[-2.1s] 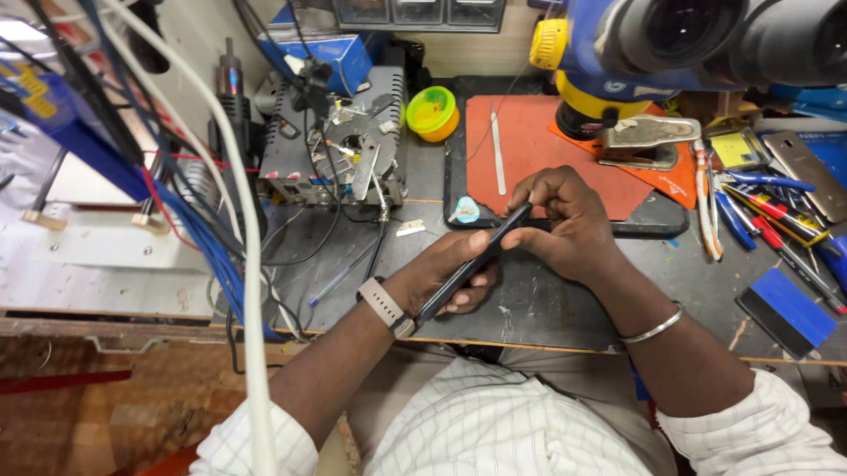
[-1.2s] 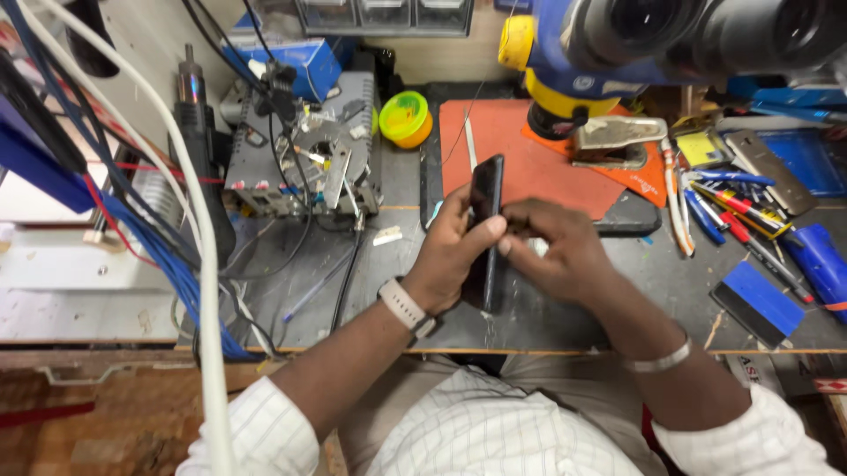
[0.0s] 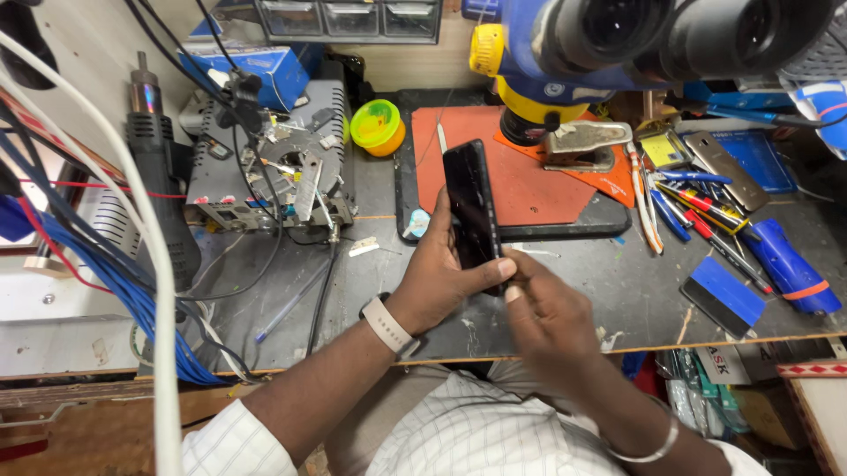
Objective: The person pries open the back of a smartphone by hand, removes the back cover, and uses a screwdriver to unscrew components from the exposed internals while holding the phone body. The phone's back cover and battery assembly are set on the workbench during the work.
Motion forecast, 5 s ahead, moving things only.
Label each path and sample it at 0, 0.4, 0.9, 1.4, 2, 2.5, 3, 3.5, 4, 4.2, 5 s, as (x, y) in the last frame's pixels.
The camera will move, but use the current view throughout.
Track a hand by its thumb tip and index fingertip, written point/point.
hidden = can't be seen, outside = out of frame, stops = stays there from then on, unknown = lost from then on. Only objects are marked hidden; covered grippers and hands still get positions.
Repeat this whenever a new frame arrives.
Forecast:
black smartphone body: (475, 217) (480, 271) (480, 243) (496, 252) (502, 247) (496, 262) (501, 252) (502, 251) (504, 251) (498, 238) (446, 262)
black phone back cover: hidden hidden (481, 247) (498, 256) (504, 251) (497, 266) (502, 257) (502, 252) (504, 251) (498, 238) (475, 266)
left hand: (509, 266)/(468, 174) (463, 255)/(484, 237) (450, 248)/(414, 212) (475, 253)/(432, 230) (487, 248)/(445, 217) (486, 261)/(441, 240) (481, 247)/(453, 238) (480, 244)/(456, 234) (484, 259)/(464, 261) (487, 264)/(466, 266) (423, 243)/(450, 245)
right hand: (516, 292)/(509, 255) (476, 306)/(500, 191) (496, 279)/(466, 265) (504, 294)/(481, 277) (498, 289)/(477, 264) (491, 297)/(471, 268) (501, 280)/(471, 262) (515, 269)/(469, 247) (513, 263)/(466, 263) (530, 237)/(471, 252) (489, 260)/(508, 196)

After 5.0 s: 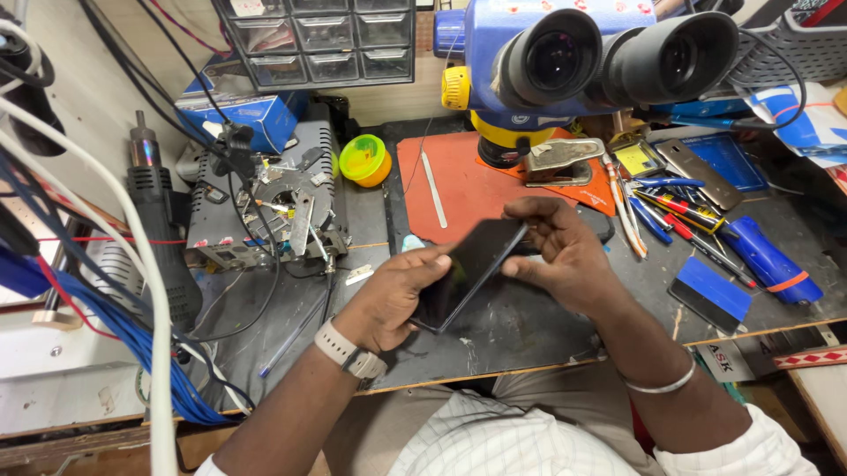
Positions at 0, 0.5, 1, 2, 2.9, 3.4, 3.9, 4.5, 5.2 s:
black smartphone body: (468, 274) (482, 289) (473, 291) (469, 287) (450, 314) (456, 314) (459, 312) (457, 313) (457, 292)
black phone back cover: (495, 275) (484, 292) (474, 292) (472, 288) (454, 318) (457, 316) (462, 315) (459, 316) (459, 294)
left hand: (446, 258)/(469, 258) (477, 284)/(491, 293) (467, 246)/(492, 292) (479, 263)/(491, 250) (477, 298)/(488, 293) (476, 300)/(498, 289) (482, 299)/(503, 289) (479, 295)/(497, 302) (462, 276)/(477, 247)
right hand: (508, 268)/(519, 208) (513, 281)/(543, 241) (500, 288)/(525, 248) (482, 303)/(504, 266) (488, 292)/(513, 261) (489, 298)/(516, 256) (495, 299)/(528, 260) (499, 292)/(522, 259) (506, 288)/(512, 228)

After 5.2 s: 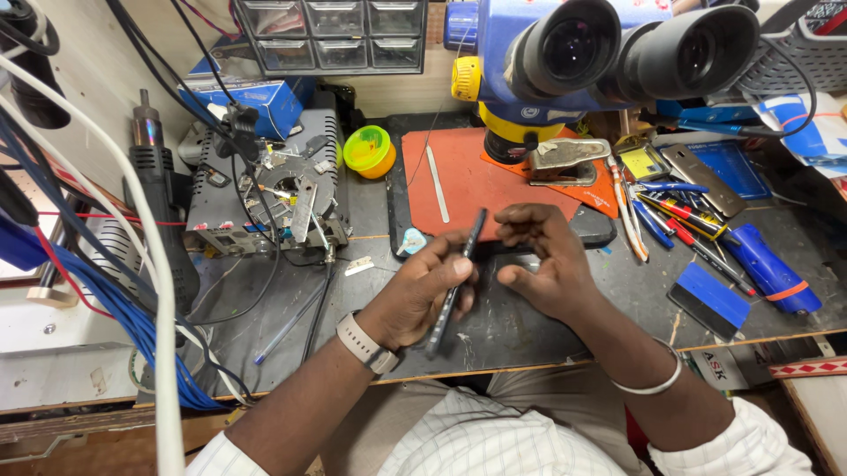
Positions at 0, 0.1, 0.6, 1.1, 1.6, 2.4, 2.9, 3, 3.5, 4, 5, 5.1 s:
black smartphone body: (457, 282) (454, 266) (447, 250) (451, 260) (448, 267) (404, 226) (446, 182) (445, 177) (454, 158) (443, 219) (445, 296) (442, 298)
black phone back cover: (459, 283) (457, 266) (453, 249) (459, 260) (458, 266) (408, 226) hidden hidden hidden hidden (448, 295) (444, 297)
left hand: (463, 265)/(478, 238) (457, 251)/(454, 212) (467, 266)/(434, 189) (469, 277)/(446, 196) (465, 282)/(445, 206) (417, 238)/(414, 187) (486, 208)/(442, 141) (482, 211)/(438, 136) (473, 206)/(437, 90) (479, 228)/(436, 191) (408, 247)/(404, 237) (403, 246)/(398, 238)
right hand: (506, 278)/(514, 220) (498, 273)/(511, 231) (469, 324)/(468, 269) (478, 328)/(474, 278) (469, 342)/(470, 287) (497, 294)/(483, 266) (485, 255)/(479, 230) (487, 247)/(476, 221) (477, 216)/(462, 197) (496, 320)/(478, 226) (471, 333)/(421, 291) (470, 331)/(413, 297)

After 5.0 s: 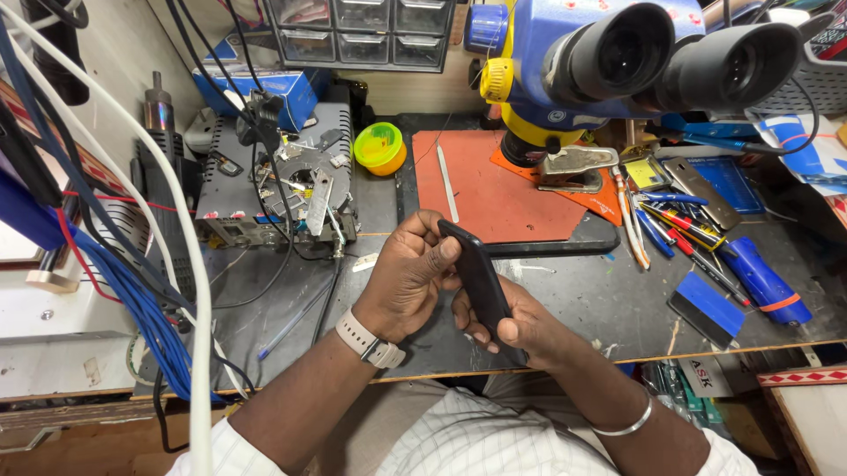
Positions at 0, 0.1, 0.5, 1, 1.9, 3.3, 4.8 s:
black smartphone body: (483, 291) (480, 293) (478, 277) (491, 290) (510, 294) (512, 301) (531, 223)
black phone back cover: (486, 291) (483, 293) (481, 277) (490, 293) (509, 297) hidden hidden
left hand: (451, 243)/(444, 234) (448, 242)/(440, 234) (458, 259)/(435, 221) (458, 265)/(446, 253) (465, 269)/(458, 256) (471, 310)/(463, 294) (475, 191)/(481, 189)
right hand: (514, 326)/(452, 286) (512, 323)/(445, 292) (493, 289)/(450, 281) (491, 308)/(486, 308) (510, 305)/(486, 307) (516, 348)/(536, 306) (511, 259)/(556, 232)

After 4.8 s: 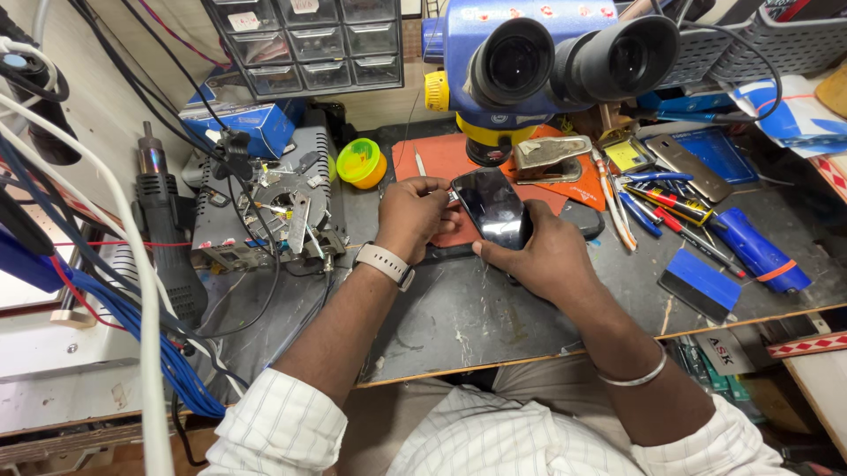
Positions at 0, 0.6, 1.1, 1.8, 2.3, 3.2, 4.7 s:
black smartphone body: (498, 217) (504, 237) (474, 252) (467, 263) (455, 266) (445, 272) (481, 240)
small SIM card tray: (453, 196) (445, 185) (432, 187) stops
left hand: (445, 193)/(451, 190) (435, 198)/(433, 176) (465, 311)/(478, 245) (453, 306)/(468, 262) (437, 295)/(445, 267) (423, 287)/(411, 203) (461, 326)/(454, 248)
right hand: (480, 253)/(524, 223) (502, 249)/(508, 234) (482, 263)/(474, 247) (464, 293)/(486, 246) (444, 300)/(470, 243) (443, 298)/(460, 252) (488, 258)/(471, 257)

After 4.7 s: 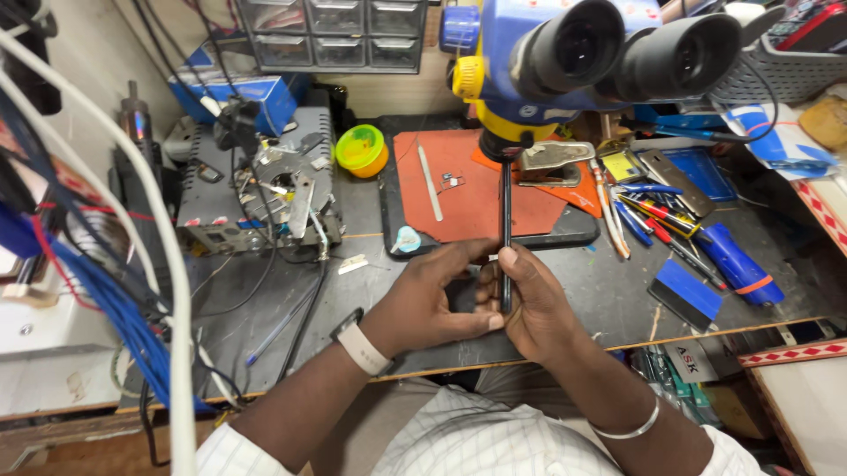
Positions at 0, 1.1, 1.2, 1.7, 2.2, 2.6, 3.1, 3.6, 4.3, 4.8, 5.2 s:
black smartphone body: (506, 238) (516, 246) (521, 243) (528, 250) (469, 310) (469, 312) (473, 310) (484, 299) (520, 258) (507, 266) (501, 265)
black phone back cover: (503, 238) (514, 244) (518, 242) (523, 247) (463, 310) (459, 313) (462, 311) (450, 302) (438, 258) (439, 267) (446, 271)
left hand: (491, 323)/(489, 243) (459, 307)/(491, 259) (456, 307)/(488, 255) (472, 304)/(479, 254) (471, 294)/(477, 212) (468, 301)/(476, 214) (477, 302)/(480, 213) (467, 285)/(469, 211) (424, 235)/(407, 199) (429, 245)/(423, 227) (443, 252)/(418, 215)
right hand: (514, 256)/(491, 254) (478, 293)/(499, 246) (479, 292)/(497, 246) (491, 300)/(484, 264) (466, 379)/(467, 282) (473, 388)/(470, 287) (473, 387)/(473, 278) (495, 376)/(481, 267) (564, 280)/(504, 256) (533, 303)/(507, 259) (513, 298)/(533, 253)

